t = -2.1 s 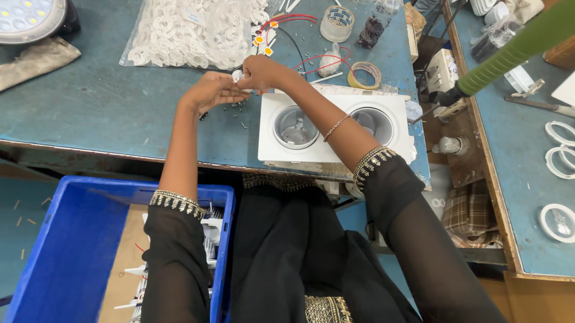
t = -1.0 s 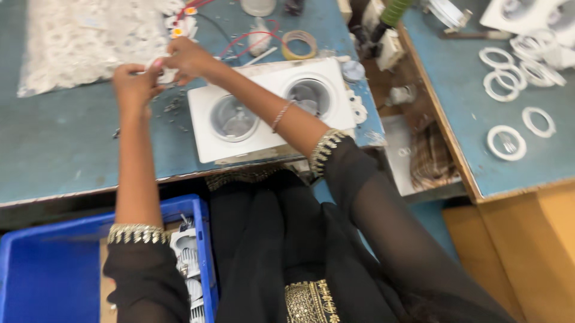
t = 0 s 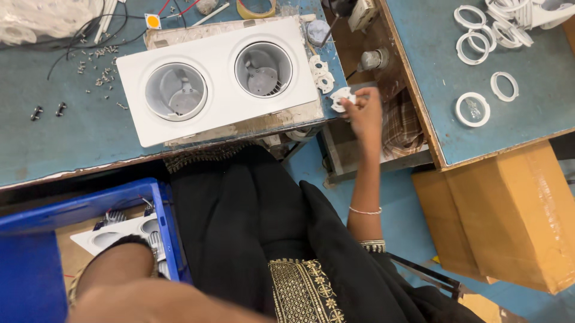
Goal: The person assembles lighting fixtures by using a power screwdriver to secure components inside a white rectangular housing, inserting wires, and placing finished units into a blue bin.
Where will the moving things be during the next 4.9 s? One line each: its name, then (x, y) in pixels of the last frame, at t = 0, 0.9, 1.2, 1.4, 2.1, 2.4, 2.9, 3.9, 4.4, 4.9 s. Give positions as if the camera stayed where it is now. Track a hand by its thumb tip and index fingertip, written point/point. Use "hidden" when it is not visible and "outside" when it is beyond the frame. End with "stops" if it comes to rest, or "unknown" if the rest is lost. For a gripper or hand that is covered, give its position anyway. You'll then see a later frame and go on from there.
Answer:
white twin-socket light housing: (218, 81) (205, 80) (214, 89) (217, 84) (209, 68) (192, 69) (207, 85) (208, 67) stops
bunch of white plastic chip holders: (341, 99) hidden hidden hidden (321, 73) stops
LED chip with red and black wires: (153, 22) (153, 22) (153, 22) (153, 22) (153, 22) (153, 22) (153, 22) (148, 23) (181, 65) (241, 141)
left hand: (153, 198)/(135, 161) (125, 249)/(109, 214) (133, 219)/(120, 186) (82, 224)/(70, 187) (121, 123)/(120, 108) (109, 98)/(87, 71) (135, 118)/(120, 92) (147, 26)/(132, 21) unknown
right hand: (344, 99)/(355, 94) (266, 61)/(273, 59) (278, 73)/(277, 75) (283, 78)/(279, 78) (276, 76)/(274, 80) (266, 72)/(267, 78) (273, 77)/(274, 79) (341, 79)/(340, 75) (362, 120)/(361, 105) (377, 169)/(380, 144)

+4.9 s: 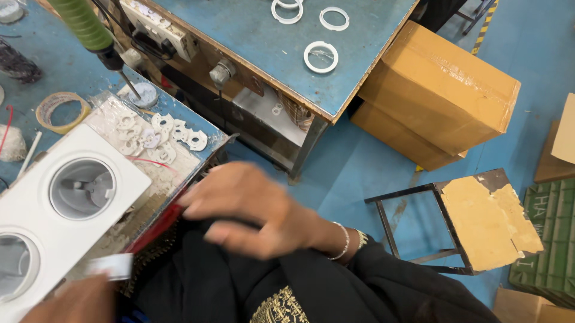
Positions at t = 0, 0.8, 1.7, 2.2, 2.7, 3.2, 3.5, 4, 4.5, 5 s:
LED chip with red and black wires: (111, 266) (189, 259) (181, 266) (176, 272) (174, 266) (195, 203) (207, 156) (202, 146) (194, 130) (189, 126)
small white paste applicator stick: (123, 84) (123, 84) (123, 84) (156, 67) (158, 76) (158, 84) (157, 73) (154, 68) (156, 77) (161, 84)
left hand: (129, 292)/(122, 287) (183, 270)/(188, 262) (178, 275)/(184, 267) (173, 280)/(180, 271) (172, 274)/(179, 267) (188, 208)/(197, 202) (201, 162)/(212, 162) (196, 153)/(203, 158) (188, 139)/(195, 141) (184, 133)/(188, 136)
right hand: (212, 227)/(199, 203) (179, 105)/(174, 93) (157, 62)/(155, 63) (162, 61)/(166, 64) (166, 65)/(169, 69) (163, 72)/(166, 79) (165, 64)/(168, 70) (160, 65)/(164, 68) (159, 71)/(163, 73) (156, 69)/(158, 76)

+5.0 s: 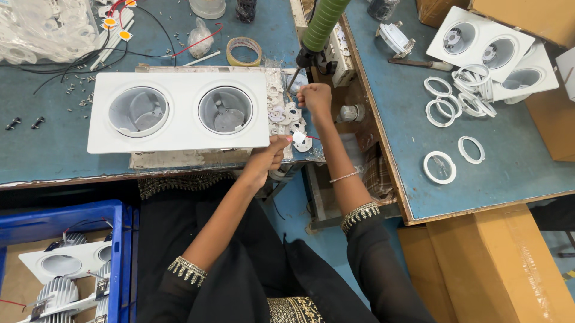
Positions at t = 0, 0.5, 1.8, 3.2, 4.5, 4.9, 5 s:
LED chip with red and black wires: (298, 138) (317, 123) (325, 129) (327, 131) (296, 185) (263, 185) (259, 165)
small white paste applicator stick: (297, 97) (326, 84) (325, 136) (330, 139) (308, 86) (299, 94) (299, 94)
left hand: (290, 139)/(288, 143) (309, 126)/(308, 132) (317, 134)/(322, 131) (317, 134)/(323, 131) (279, 187)/(290, 185) (243, 184)/(257, 180) (239, 163)/(252, 157)
right hand: (302, 86)/(299, 90) (337, 89)/(333, 91) (328, 146)/(331, 146) (337, 148)/(338, 147) (312, 89)/(313, 86) (301, 124)/(296, 124) (286, 161)/(268, 150)

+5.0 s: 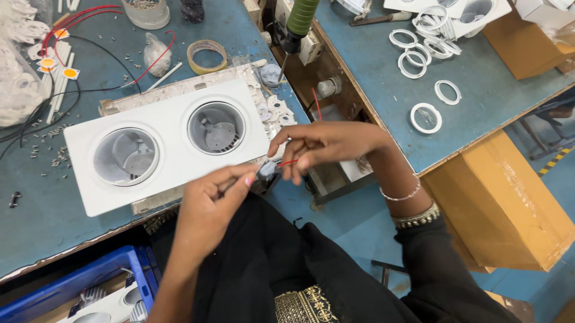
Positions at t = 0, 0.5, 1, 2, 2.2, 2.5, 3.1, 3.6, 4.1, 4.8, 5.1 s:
LED chip with red and black wires: (268, 169) (240, 129) (241, 141) (232, 130) (232, 130) (232, 130) (232, 130) (232, 130) (232, 130) (230, 139) (230, 144)
single white plastic chip holder: hidden hidden hidden hidden hidden hidden (191, 117) (213, 128) (229, 142) stops
left hand: (252, 176)/(261, 164) (212, 144)/(210, 134) (215, 143)/(208, 142) unknown
right hand: (298, 159)/(274, 151) (275, 119)/(231, 128) (258, 137)/(234, 135) (282, 160)/(262, 155) (292, 154)/(278, 149) (292, 153)/(279, 147) (228, 148)/(216, 91) (230, 142)/(198, 115) (242, 136)/(213, 124) (256, 170)/(250, 157) (257, 162)/(253, 154)

